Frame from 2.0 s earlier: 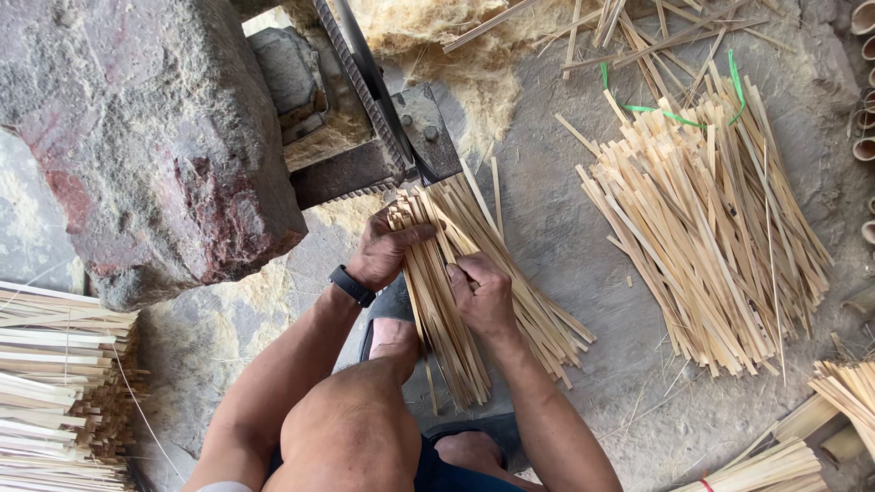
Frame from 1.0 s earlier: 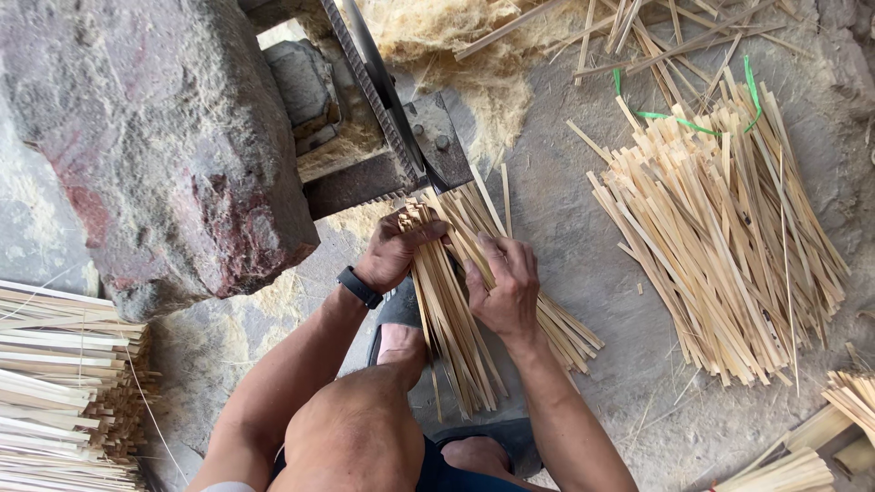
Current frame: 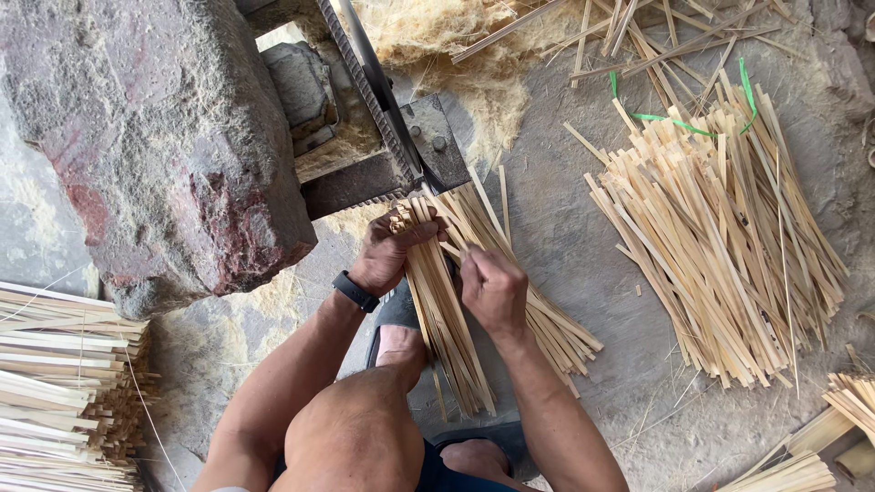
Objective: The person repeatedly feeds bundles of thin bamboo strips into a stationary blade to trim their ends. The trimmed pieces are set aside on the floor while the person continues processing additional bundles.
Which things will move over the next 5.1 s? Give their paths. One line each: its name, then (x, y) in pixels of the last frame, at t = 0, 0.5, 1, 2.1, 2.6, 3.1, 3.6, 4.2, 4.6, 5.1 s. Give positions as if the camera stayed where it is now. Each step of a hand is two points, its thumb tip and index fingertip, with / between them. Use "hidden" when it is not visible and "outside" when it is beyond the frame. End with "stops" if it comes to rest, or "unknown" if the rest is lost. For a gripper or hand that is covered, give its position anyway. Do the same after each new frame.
right hand: (468, 252)/(465, 249) (466, 235)/(463, 230) (461, 262)/(455, 260) (464, 239)/(465, 239) (448, 225)/(450, 225) (446, 219)/(445, 216) (453, 269)/(452, 265) (455, 231)/(456, 219) (468, 252)/(478, 234) (442, 219)/(445, 211)

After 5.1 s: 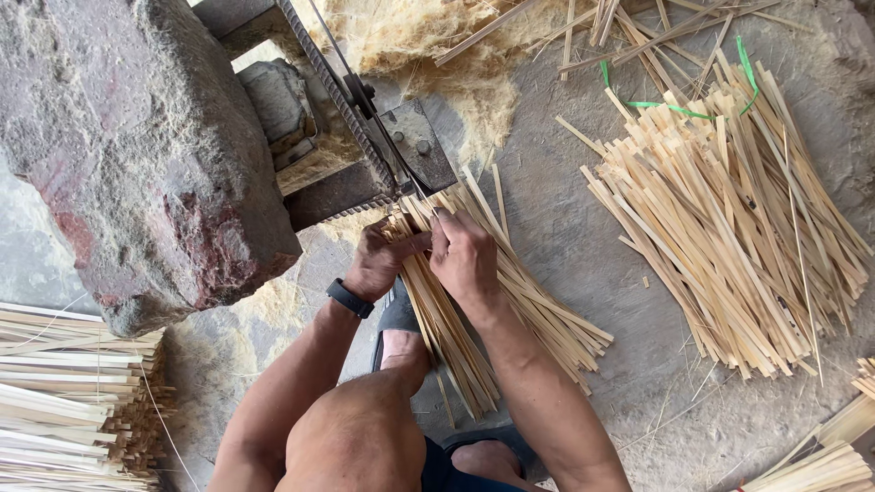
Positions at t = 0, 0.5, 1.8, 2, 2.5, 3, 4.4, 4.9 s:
right hand: (435, 220)/(438, 212) (461, 250)/(460, 242) (436, 218)/(439, 226) (446, 234)/(445, 237) (461, 247)/(462, 235) (469, 253)/(475, 236) (470, 251)/(476, 235) (467, 249)/(469, 241)

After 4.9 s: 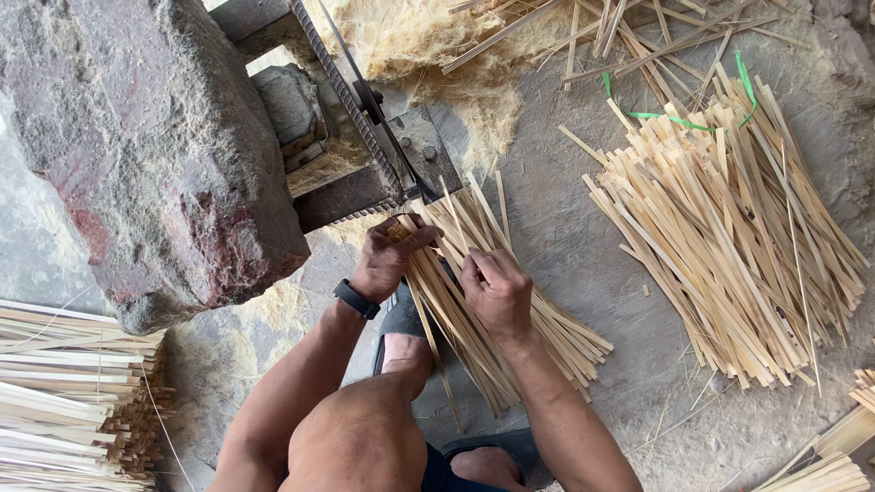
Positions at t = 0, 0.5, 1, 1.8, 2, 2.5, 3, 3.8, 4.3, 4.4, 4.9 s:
bundle of thin bamboo strips: (454, 312) (449, 313) (456, 313) (449, 313) (448, 312) (450, 310) (448, 308) (444, 310) (442, 317) (442, 317) (437, 330)
small pile of thin bamboo strips: (526, 294) (526, 294) (526, 294) (526, 294) (526, 294) (526, 294) (526, 294) (526, 294) (526, 294) (526, 294) (502, 295)
left hand: (430, 234)/(432, 228) (428, 234)/(426, 228) (434, 238)/(435, 224) (425, 240)/(426, 219) (425, 246)/(428, 228) (429, 232)/(433, 219) (426, 243)/(427, 234) (414, 223)/(430, 216) (427, 232)/(424, 231) (418, 232)/(417, 228) (404, 243)/(406, 244)
right hand: (469, 256)/(471, 247) (439, 229)/(440, 221) (466, 257)/(465, 251) (458, 240)/(457, 230) (439, 224)/(440, 215) (461, 263)/(460, 258) (459, 243)/(462, 235) (457, 232)/(458, 221) (441, 220)/(442, 217) (440, 221)/(441, 214) (481, 323)/(519, 271)

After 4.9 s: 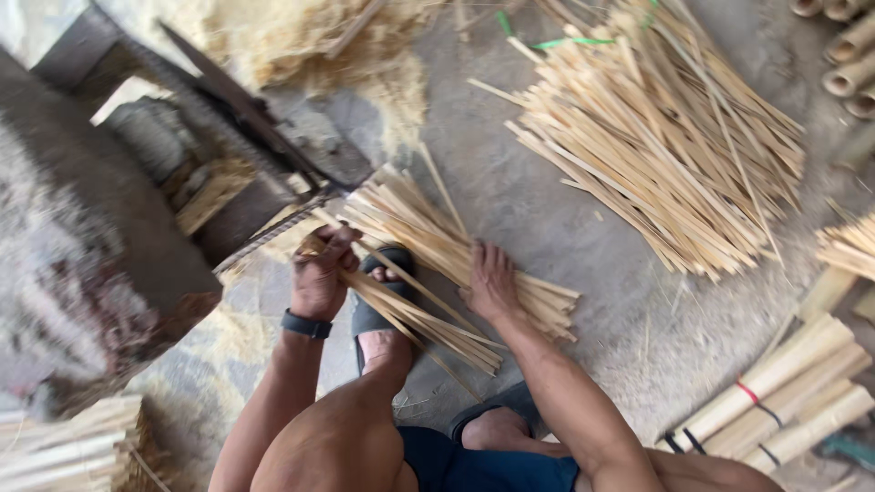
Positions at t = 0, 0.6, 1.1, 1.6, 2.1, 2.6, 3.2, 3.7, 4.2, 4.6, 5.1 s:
bundle of thin bamboo strips: (403, 309) (393, 319) (394, 322) (423, 307) (404, 279) (401, 281) (396, 278) (405, 278) (394, 275) (392, 273) (401, 275)
small pile of thin bamboo strips: (461, 256) (489, 271) hidden hidden hidden hidden hidden hidden hidden hidden hidden
left hand: (344, 233)/(346, 234) (330, 243)/(328, 242) (330, 242)/(330, 247) (347, 281)/(351, 245) (371, 239)/(375, 231) (361, 221)/(370, 219) (350, 214)/(354, 213) (357, 224)/(357, 215) (361, 227)/(362, 211) (360, 226)/(362, 213) (364, 218)/(363, 207)
right hand: (451, 289)/(471, 228) (485, 286)/(495, 257) (563, 220)/(607, 182) (392, 308)/(379, 275) (409, 256)/(410, 249) (416, 236)/(414, 229) (412, 221)/(413, 216) (394, 199)/(394, 170) (385, 213)/(382, 202) (374, 207)/(373, 201) (399, 245)/(395, 236)

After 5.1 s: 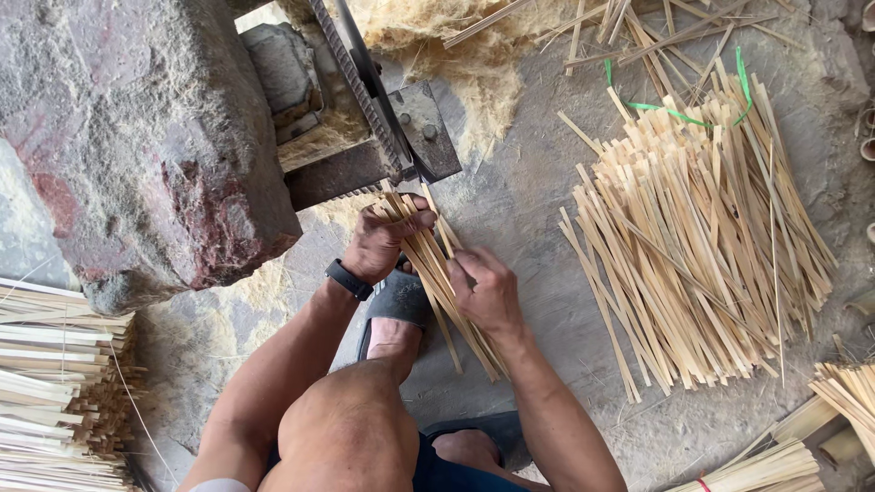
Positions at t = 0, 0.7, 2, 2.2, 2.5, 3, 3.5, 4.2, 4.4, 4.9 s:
left hand: (425, 219)/(425, 207) (424, 213)/(428, 206) (423, 209)/(419, 207) (425, 211)/(427, 207) (409, 216)/(420, 201) (430, 223)/(432, 219) (417, 232)/(418, 221) (416, 228)/(421, 219) (426, 223)/(428, 217) (409, 243)/(417, 220)
right hand: (451, 257)/(450, 247) (457, 261)/(457, 248) (442, 212)/(439, 207) (471, 251)/(476, 238) (457, 231)/(459, 218) (466, 258)/(477, 236) (437, 208)/(439, 195) (437, 210)/(440, 205) (465, 239)/(468, 228) (436, 207)/(436, 200)

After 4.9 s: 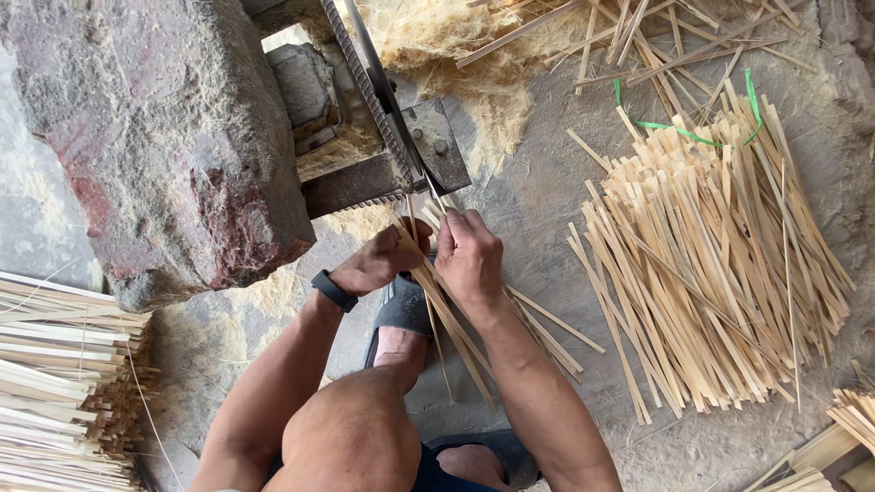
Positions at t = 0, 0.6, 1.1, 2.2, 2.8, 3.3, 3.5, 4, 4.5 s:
left hand: (418, 255)/(427, 233) (437, 250)/(442, 238) (434, 248)/(439, 241) (430, 248)/(435, 241) (432, 231)/(440, 226) (432, 225)/(437, 225) (437, 230)/(439, 228) (423, 252)/(433, 241) (438, 245)/(439, 223)
right hand: (445, 221)/(446, 214) (455, 282)/(455, 274) (470, 273)/(469, 262) (444, 227)/(445, 218) (465, 260)/(465, 250) (444, 215)/(444, 213) (462, 271)/(478, 254) (445, 220)/(448, 207) (465, 255)/(467, 243)

